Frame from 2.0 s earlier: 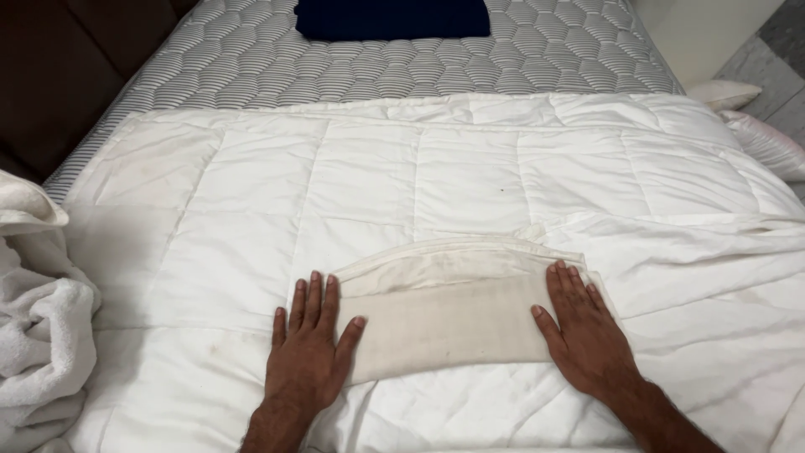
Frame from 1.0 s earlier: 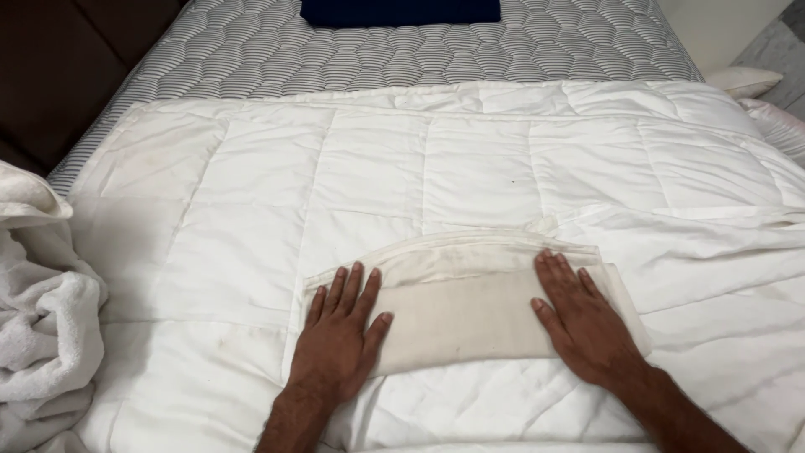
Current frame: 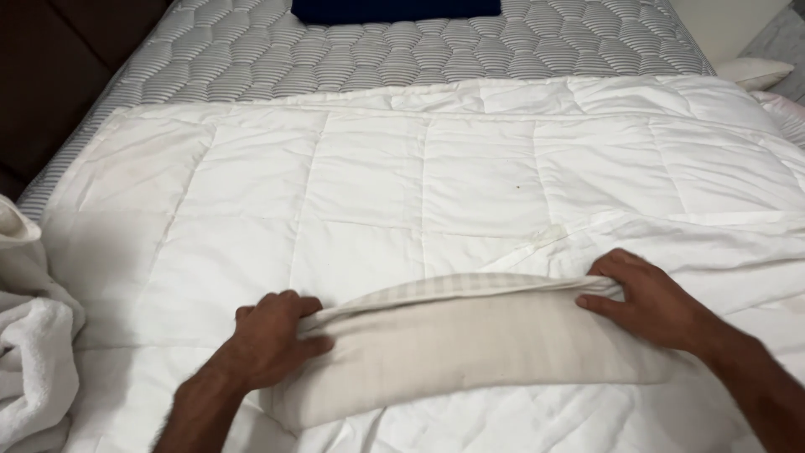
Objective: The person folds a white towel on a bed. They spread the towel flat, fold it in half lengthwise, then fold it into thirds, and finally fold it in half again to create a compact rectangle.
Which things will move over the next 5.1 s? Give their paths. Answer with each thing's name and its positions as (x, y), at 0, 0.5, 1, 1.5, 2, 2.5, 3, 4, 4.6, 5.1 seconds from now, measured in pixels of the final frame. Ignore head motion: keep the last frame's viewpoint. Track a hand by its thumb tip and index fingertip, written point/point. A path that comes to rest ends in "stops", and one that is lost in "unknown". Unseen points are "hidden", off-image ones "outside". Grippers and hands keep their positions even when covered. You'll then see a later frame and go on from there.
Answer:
cream-white towel: (460, 340) (455, 41) (475, 250) (483, 280) (474, 275) (474, 275) (474, 275) (474, 275) (474, 275) (482, 275)
left hand: (329, 332)/(318, 311) (310, 126)/(282, 86) (322, 350)/(339, 332) (294, 395)/(314, 368) (433, 348)/(433, 302) (423, 357)/(404, 302) (390, 354)/(357, 305) (426, 325)/(398, 274) (361, 313)/(332, 278) (300, 285)/(305, 307)
right hand: (579, 297)/(592, 283) (617, 68)/(642, 64) (664, 326)/(646, 308) (692, 351)/(676, 337) (529, 337)/(521, 297) (511, 341)/(516, 284) (547, 335)/(566, 284) (514, 327)/(522, 272) (590, 287)/(603, 261) (645, 280)/(646, 287)

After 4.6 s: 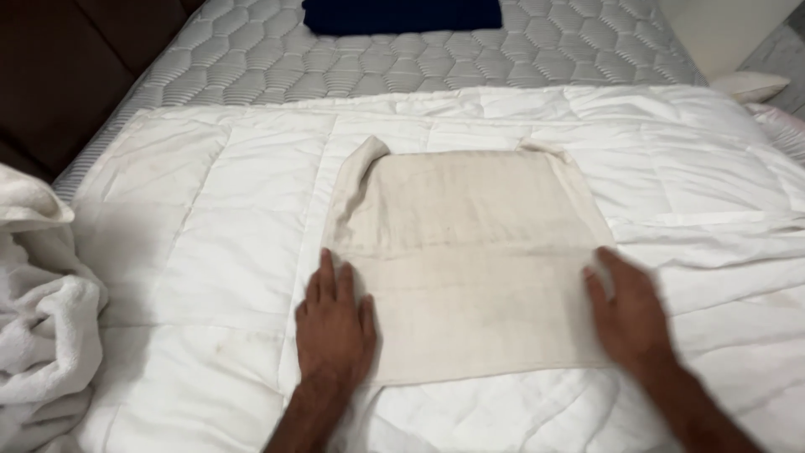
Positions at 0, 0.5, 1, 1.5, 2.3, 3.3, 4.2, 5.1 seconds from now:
cream-white towel: (470, 262) (485, 264) (487, 320) (472, 314) stops
left hand: (370, 299)/(344, 266) (314, 270)/(317, 292) (313, 392)/(295, 408) (451, 366)/(443, 319) (430, 364)/(410, 311) (456, 353)/(441, 301) (402, 335)/(370, 291) (415, 322)/(391, 276)
right hand: (587, 280)/(601, 257) (641, 275)/(643, 282) (687, 408)/(705, 407) (499, 368)/(493, 324) (503, 366)/(521, 306) (493, 358)/(499, 302) (528, 331)/(551, 286) (508, 323)/(518, 272)

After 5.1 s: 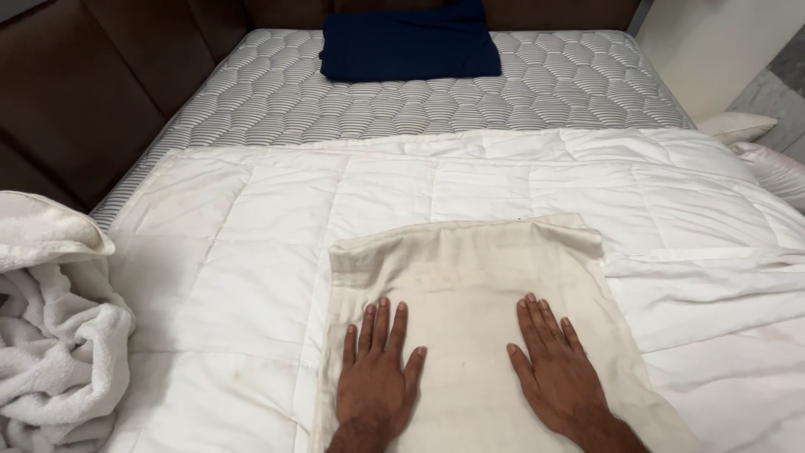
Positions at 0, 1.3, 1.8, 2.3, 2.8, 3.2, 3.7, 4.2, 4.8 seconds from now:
left hand: (422, 349)/(400, 303) (432, 336)/(415, 290) (416, 338)/(394, 296) (440, 321)/(425, 282) (418, 317)/(404, 277) (409, 321)/(392, 281) (402, 325)/(384, 284) (395, 328)/(378, 289) (406, 338)/(388, 297)
right hand: (512, 351)/(521, 301) (509, 336)/(514, 291) (519, 334)/(536, 293) (496, 327)/(504, 285) (511, 317)/(519, 273) (526, 320)/(541, 280) (537, 325)/(555, 285) (546, 326)/(568, 289) (532, 329)/(547, 289)

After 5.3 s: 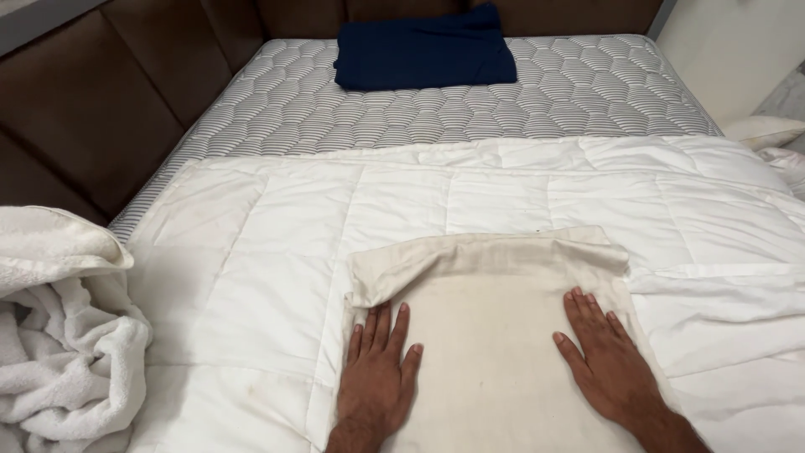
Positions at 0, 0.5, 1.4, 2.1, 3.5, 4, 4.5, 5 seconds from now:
left hand: (418, 346)/(399, 305) (416, 347)/(396, 306) (435, 352)/(414, 311) (428, 345)/(405, 302) (420, 347)/(396, 309) (456, 322)/(439, 285) (446, 327)/(426, 288) (438, 327)/(418, 288)
right hand: (560, 337)/(570, 293) (566, 338)/(580, 294) (531, 347)/(542, 304) (540, 341)/(545, 297) (548, 337)/(566, 296) (512, 325)/(515, 284) (532, 323)/(539, 280) (542, 325)/(555, 283)

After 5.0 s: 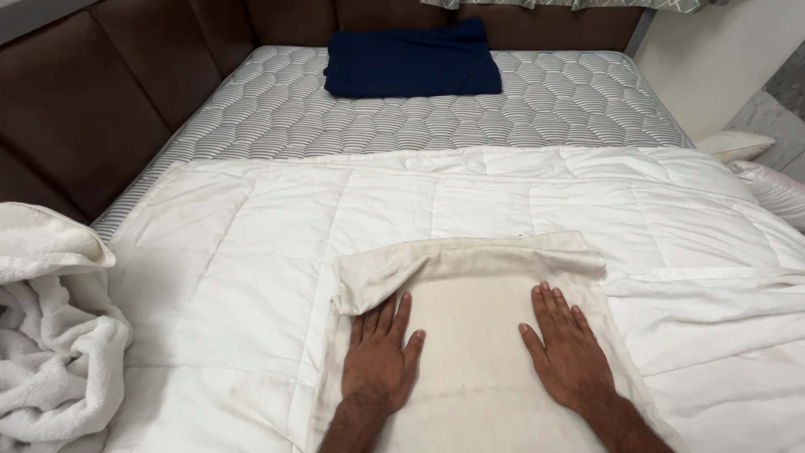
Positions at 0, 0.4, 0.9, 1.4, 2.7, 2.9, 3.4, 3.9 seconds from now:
cream-white towel: (478, 355) (478, 355) (478, 355) (478, 355) (478, 355) (478, 355) (476, 338) (488, 353)
left hand: (421, 333)/(402, 294) (418, 337)/(398, 297) (455, 325)/(446, 289) (437, 326)/(422, 287) (408, 339)/(389, 302) (378, 318)/(364, 296) (339, 280)/(341, 271) (304, 346)/(320, 342)
right hand: (524, 329)/(537, 287) (532, 333)/(550, 293) (493, 330)/(491, 292) (509, 322)/(514, 280) (546, 330)/(566, 294) (556, 320)/(571, 290) (589, 257)/(593, 259) (663, 312)/(657, 325)

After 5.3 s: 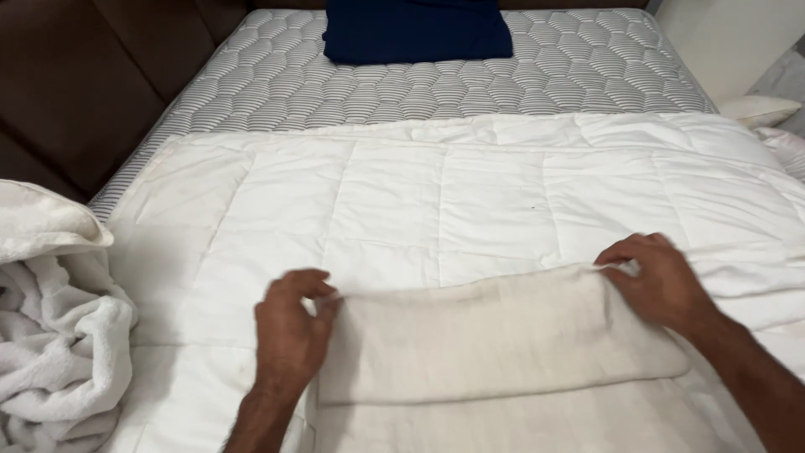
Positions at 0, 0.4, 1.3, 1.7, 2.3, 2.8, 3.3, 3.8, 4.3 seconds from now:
cream-white towel: (493, 371) (493, 367) (472, 266) (444, 247) (473, 273) (484, 301) (481, 321) stops
left hand: (330, 303)/(326, 289) (345, 387)/(332, 371) (323, 168)/(316, 169) (397, 231)/(372, 197) (330, 281)/(330, 295) (306, 328)/(312, 338) (309, 397)/(293, 392) (483, 412)/(475, 349) (443, 408)/(411, 349)
right hand: (607, 277)/(603, 267) (649, 351)/(637, 333) (596, 164)/(610, 161) (543, 209)/(542, 187) (618, 263)/(620, 265) (666, 275)/(670, 268) (649, 336)/(659, 325) (497, 401)/(486, 341) (494, 402)/(502, 333)

